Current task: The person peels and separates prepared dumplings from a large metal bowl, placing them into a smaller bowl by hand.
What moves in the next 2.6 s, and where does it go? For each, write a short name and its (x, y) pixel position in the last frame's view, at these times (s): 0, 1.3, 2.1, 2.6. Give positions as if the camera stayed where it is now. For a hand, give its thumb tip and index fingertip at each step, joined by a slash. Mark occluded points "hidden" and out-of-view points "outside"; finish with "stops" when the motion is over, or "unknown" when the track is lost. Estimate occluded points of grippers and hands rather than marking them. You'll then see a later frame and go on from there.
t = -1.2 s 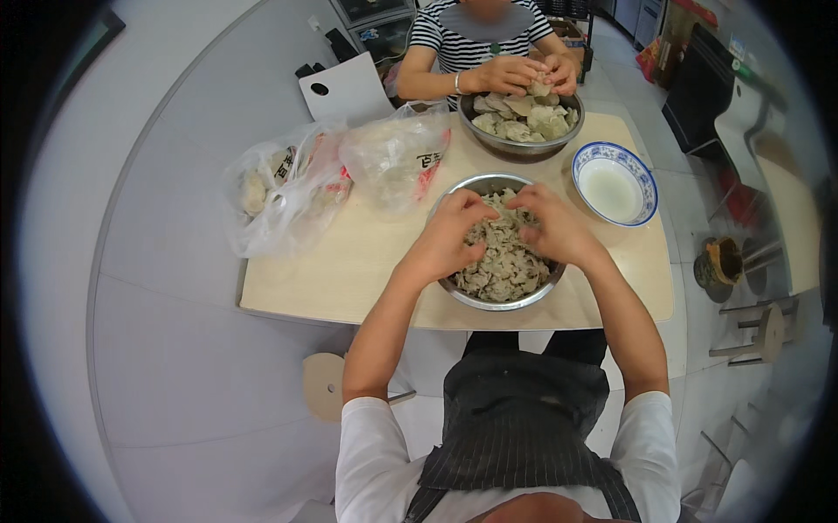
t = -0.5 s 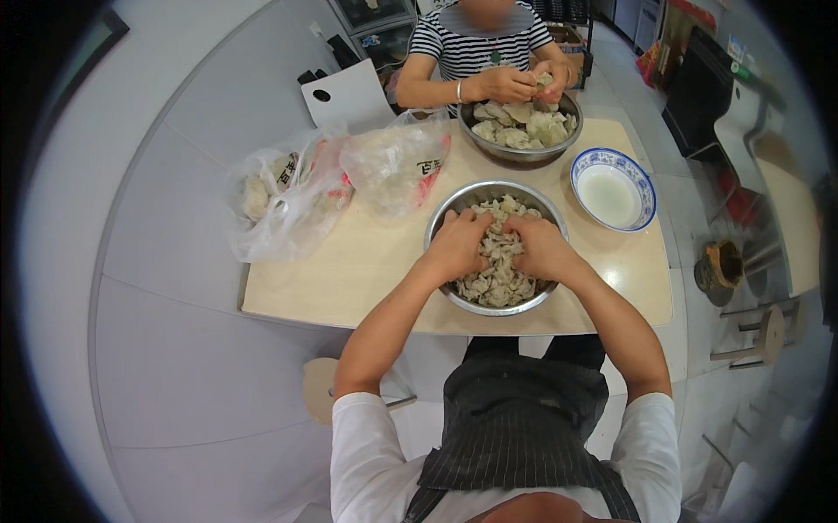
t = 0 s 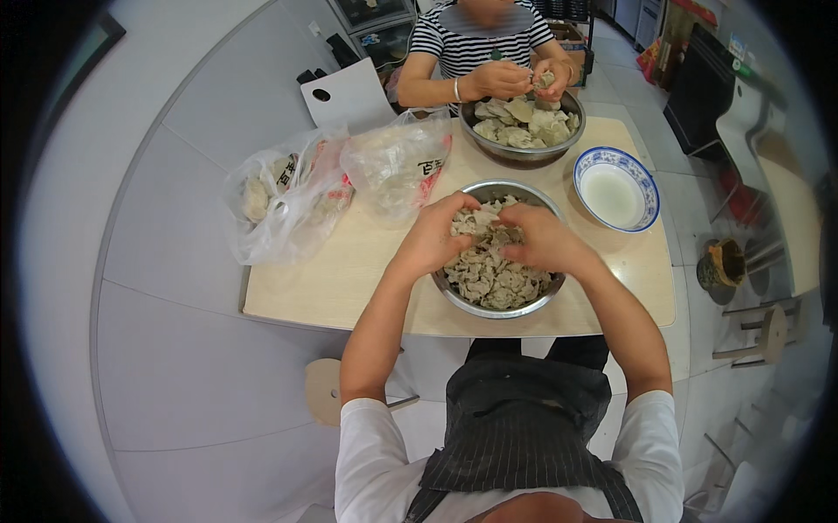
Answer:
pale dumpling piece: hidden (512, 215) (529, 212) (519, 215)
left hand: (469, 237)/(474, 206) (493, 235)/(481, 206) (504, 255)/(498, 225) (488, 211)/(484, 206)
right hand: (506, 252)/(501, 226) (514, 221)/(503, 206) (528, 202)/(530, 196) (514, 219)/(521, 205)

